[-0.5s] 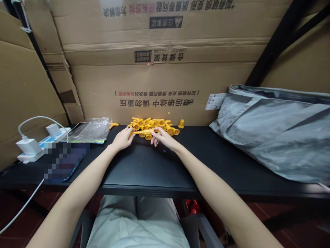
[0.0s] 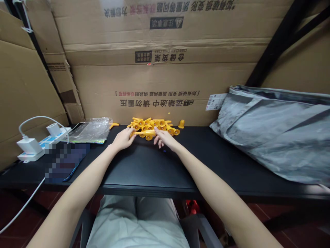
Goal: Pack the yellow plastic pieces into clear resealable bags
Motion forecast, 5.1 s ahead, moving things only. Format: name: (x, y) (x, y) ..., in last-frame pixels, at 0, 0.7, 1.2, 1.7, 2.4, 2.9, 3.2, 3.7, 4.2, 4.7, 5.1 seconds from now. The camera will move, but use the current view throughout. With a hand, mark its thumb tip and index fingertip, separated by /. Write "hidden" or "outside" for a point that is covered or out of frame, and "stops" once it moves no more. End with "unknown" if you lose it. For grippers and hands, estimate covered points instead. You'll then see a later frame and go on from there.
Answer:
right hand: (152, 128)/(153, 136) (153, 127)/(154, 136) (152, 130)/(155, 136) (151, 133)/(151, 128) (150, 133)/(152, 133) (151, 129)/(154, 136) (151, 128)/(155, 136) (151, 128)/(154, 136) (152, 127)/(152, 137) stops

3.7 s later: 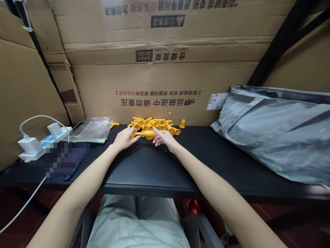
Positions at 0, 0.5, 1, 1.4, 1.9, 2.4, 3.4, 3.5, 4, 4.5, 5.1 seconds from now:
yellow T-handle corkscrew: (136, 134) (135, 134) (135, 134) (136, 135) (137, 139) (136, 135) (151, 112) (148, 116) (151, 117) hidden hidden
yellow plastic bell-shaped sleeve: (149, 134) (149, 134) (148, 135) (149, 135) (150, 136) (151, 133) (157, 118) (154, 120) hidden hidden hidden
left hand: (139, 137)/(137, 132) (139, 136)/(136, 132) (138, 137)/(136, 133) (139, 138)/(137, 133) (137, 135)/(136, 130) (128, 138)/(129, 134) (130, 139)/(130, 136) (130, 139)/(131, 136) (130, 138)/(130, 135) (123, 133)/(117, 130) (121, 132)/(119, 132)
right hand: (152, 127)/(154, 136) (153, 126)/(153, 136) (150, 133)/(150, 136) (151, 133)/(151, 135) (151, 132)/(152, 134) (153, 130)/(152, 132) (156, 120)/(153, 114) (154, 122)/(151, 115) (156, 123)/(155, 112) (168, 128)/(165, 123) (166, 130)/(163, 125)

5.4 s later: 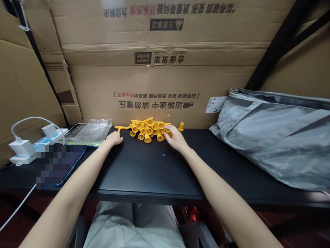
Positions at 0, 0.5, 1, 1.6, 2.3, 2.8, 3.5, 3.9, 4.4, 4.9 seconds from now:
yellow T-handle corkscrew: (119, 129) (120, 131) (120, 135) (120, 136) (121, 138) (124, 140) (128, 135) (127, 136) (129, 136) (131, 136)
yellow plastic bell-shaped sleeve: (181, 127) (181, 127) (181, 127) (181, 127) (181, 127) (187, 130) (152, 133) (149, 136) (147, 138) (145, 138)
left hand: (122, 138)/(120, 138) (121, 136)/(123, 136) (122, 138)/(121, 136) (124, 139)/(122, 136) (125, 140)/(123, 138) (124, 141)/(123, 138) (128, 137)/(128, 135) (128, 137)/(127, 136) (130, 137)/(129, 136) (133, 138)/(132, 135)
right hand: (165, 133)/(162, 128) (179, 128)/(175, 125) (182, 134)/(181, 130) (177, 129)/(176, 128) (181, 135)/(178, 132) (184, 130)/(184, 128) (156, 136)/(154, 130) (155, 138)/(150, 133) (153, 140)/(148, 134) (150, 140)/(146, 134)

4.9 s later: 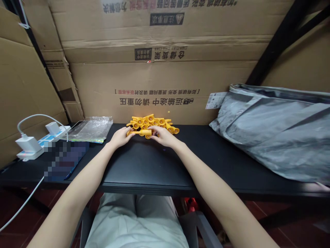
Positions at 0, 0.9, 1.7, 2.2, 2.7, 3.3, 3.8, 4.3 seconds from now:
right hand: (151, 136)/(146, 130) (148, 134)/(149, 130) (148, 131)/(152, 133) (148, 134)/(149, 130) (148, 134)/(151, 131) (146, 134)/(144, 130) (145, 137)/(146, 138) (148, 136)/(146, 131)

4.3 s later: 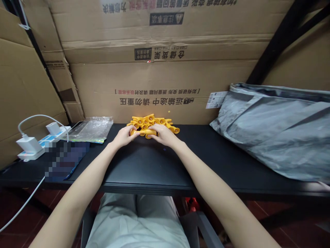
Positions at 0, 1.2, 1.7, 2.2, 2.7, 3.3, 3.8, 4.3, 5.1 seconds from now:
yellow T-handle corkscrew: (135, 132) (135, 131) (136, 131) (136, 131) (136, 132) (135, 132) (132, 132) (133, 121) (145, 109)
yellow plastic bell-shaped sleeve: (150, 132) (149, 131) (150, 132) (147, 133) (148, 132) (148, 133) (145, 133) (147, 126) (150, 115)
left hand: (139, 132)/(136, 132) (133, 127)/(135, 130) (134, 128)/(137, 131) (133, 127)/(136, 131) (134, 128)/(137, 131) (133, 128)/(136, 130) (131, 128)/(133, 131) (130, 126)/(131, 120) (132, 129)/(134, 125)
right hand: (149, 136)/(146, 131) (147, 135)/(145, 132) (145, 134)/(147, 137) (145, 135)/(147, 136) (144, 137)/(148, 138) (145, 139)/(143, 132) (147, 137)/(143, 130) (149, 131)/(145, 124) (147, 115)/(148, 111)

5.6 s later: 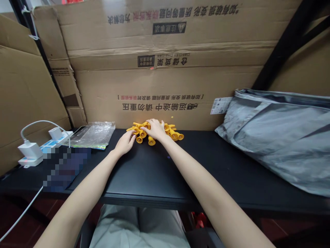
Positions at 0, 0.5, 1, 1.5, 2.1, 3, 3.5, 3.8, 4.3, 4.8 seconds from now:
clear resealable bag with colorful header: (97, 135) (97, 135) (97, 135) (97, 135) (98, 134) (118, 128) (119, 135) (119, 135) (116, 139) (115, 140)
yellow corkscrew with sleeve attached: hidden hidden hidden (171, 134) (171, 134) (171, 134) (170, 133) (168, 132) (172, 128) (161, 119)
left hand: (135, 136)/(137, 132) (135, 138)/(136, 135) (128, 137)/(128, 134) (109, 137)/(104, 136) (110, 138)/(106, 139) (119, 130)/(121, 129) (120, 139)/(123, 140) (120, 140)/(123, 142) (119, 148)/(122, 149) (123, 144)/(122, 145)
right hand: (143, 125)/(146, 122) (178, 128)/(175, 131) (173, 128)/(168, 132) (172, 129)/(168, 134) (172, 130)/(169, 134) (176, 129)/(175, 129) (169, 129)/(173, 128) (166, 134)/(170, 131) (172, 130)/(173, 128) (163, 123)/(163, 116)

